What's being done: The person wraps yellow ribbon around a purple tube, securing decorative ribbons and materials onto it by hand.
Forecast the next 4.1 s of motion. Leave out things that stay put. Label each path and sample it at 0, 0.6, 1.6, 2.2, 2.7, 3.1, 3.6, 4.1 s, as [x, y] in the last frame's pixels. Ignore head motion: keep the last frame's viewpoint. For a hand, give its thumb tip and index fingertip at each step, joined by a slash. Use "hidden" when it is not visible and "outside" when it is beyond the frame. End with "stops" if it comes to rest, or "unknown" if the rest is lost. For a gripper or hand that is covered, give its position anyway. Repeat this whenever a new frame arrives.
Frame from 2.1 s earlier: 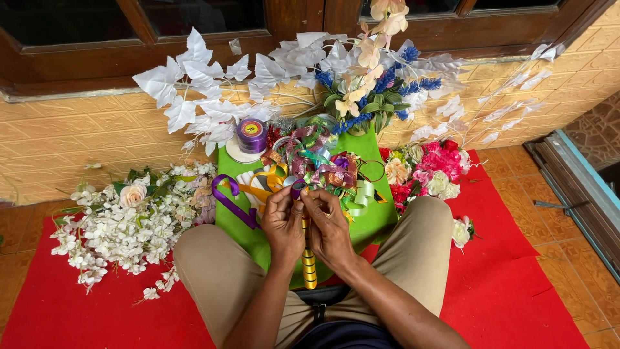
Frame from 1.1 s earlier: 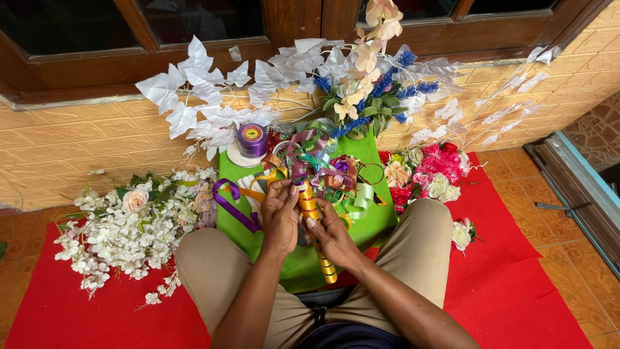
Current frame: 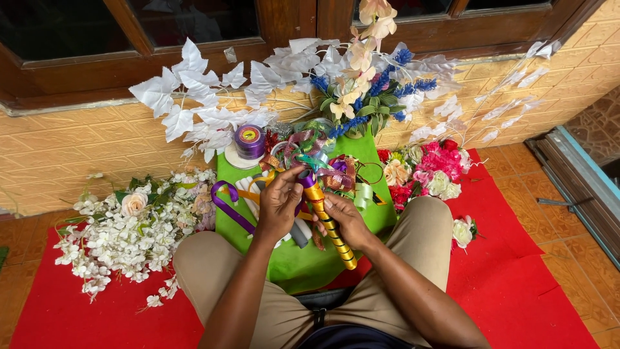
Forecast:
left hand: [299, 187]/[300, 169] [295, 187]/[302, 171] [287, 188]/[296, 174] [293, 189]/[296, 178] [296, 193]/[294, 178] [300, 196]/[295, 183] [296, 191]/[295, 184] [295, 187]/[297, 190]
right hand: [326, 202]/[311, 204] [322, 209]/[307, 213] [319, 207]/[307, 217] [318, 209]/[308, 208] [317, 215]/[307, 216] [313, 221]/[308, 209] [328, 205]/[318, 200] [325, 205]/[315, 201]

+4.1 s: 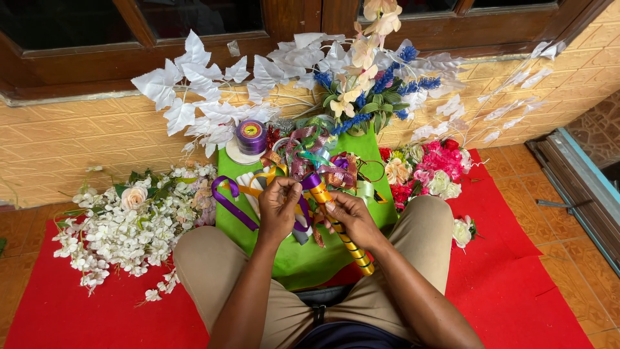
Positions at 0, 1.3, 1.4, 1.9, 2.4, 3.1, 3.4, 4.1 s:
left hand: [297, 184]/[299, 188] [307, 181]/[309, 178] [309, 184]/[308, 182] [314, 189]/[316, 183] [309, 187]/[315, 184] [305, 188]/[305, 183] [307, 189]/[304, 187] [309, 191]/[309, 190]

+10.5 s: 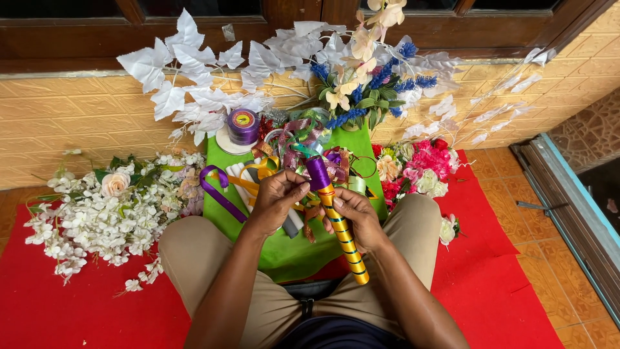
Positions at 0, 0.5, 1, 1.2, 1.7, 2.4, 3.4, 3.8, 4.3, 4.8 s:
yellow ribbon-wrapped tube with purple tip: [338, 220] [335, 223] [335, 224] [334, 225] [331, 228] [328, 236] [325, 218] [323, 222] [322, 227] [317, 186]
left hand: [310, 185]/[307, 184] [312, 184]/[302, 173] [306, 188]/[303, 181] [309, 189]/[304, 181] [308, 192]/[311, 182] [299, 204]/[311, 188] [300, 188]/[306, 169] [295, 187]/[311, 178] [289, 194]/[308, 184] [291, 172]/[300, 164]
right hand: [336, 200]/[322, 198] [335, 204]/[318, 200] [330, 204]/[317, 201] [329, 203]/[316, 200] [319, 211]/[310, 200] [323, 218]/[306, 216] [321, 211]/[309, 213] [319, 210]/[308, 217] [319, 214]/[308, 226] [314, 197]/[313, 185]

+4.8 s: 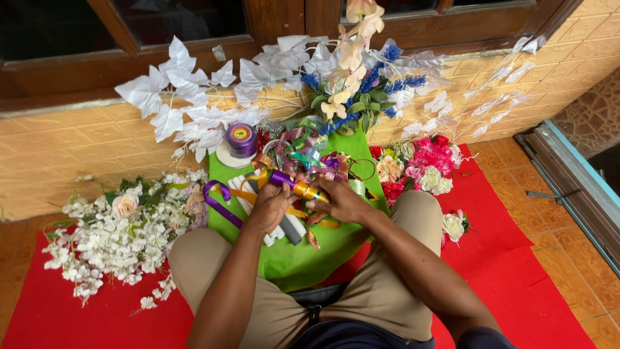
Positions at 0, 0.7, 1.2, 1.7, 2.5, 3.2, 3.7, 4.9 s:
yellow ribbon-wrapped tube with purple tip: [315, 194] [323, 192] [322, 197] [323, 199] [324, 198] [324, 197] [323, 198] [289, 186]
left hand: [287, 182]/[296, 174] [287, 190]/[293, 189] [288, 191]/[297, 192] [294, 198]/[299, 192] [286, 193]/[297, 191] [295, 200]/[296, 189] [295, 200]/[296, 190] [265, 182]/[251, 174]
right hand: [312, 204]/[311, 193] [313, 201]/[311, 189] [314, 204]/[311, 191] [317, 204]/[313, 192] [316, 205]/[313, 193] [316, 205]/[312, 191] [315, 205]/[311, 191] [321, 199]/[320, 184]

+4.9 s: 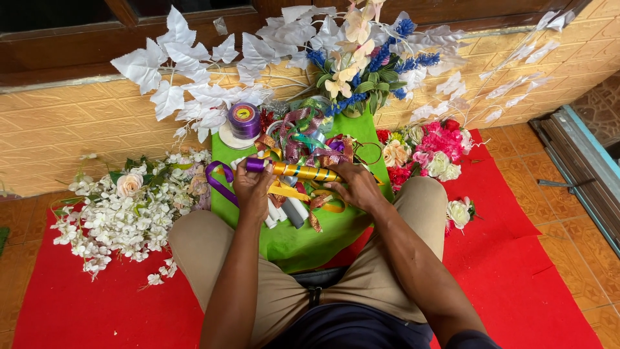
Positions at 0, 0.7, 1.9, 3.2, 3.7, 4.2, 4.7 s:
yellow ribbon-wrapped tube with purple tip: [295, 171] [285, 171] [208, 174] [216, 171] [223, 171] [232, 175] [219, 151]
purple ribbon-wrapped candy cane: [224, 191] [224, 191] [224, 191] [224, 191] [224, 191] [227, 194] [226, 151]
left hand: [271, 167]/[256, 157] [282, 168]/[270, 159] [188, 171]/[196, 171] [224, 156]/[218, 160] [234, 164]/[231, 166] [240, 168]/[235, 169] [235, 139]/[234, 132]
right hand: [328, 185]/[328, 169] [329, 179]/[329, 168] [371, 149]/[366, 152] [357, 159]/[354, 160] [356, 160]/[352, 161] [353, 163]/[349, 165] [352, 165]/[347, 168]

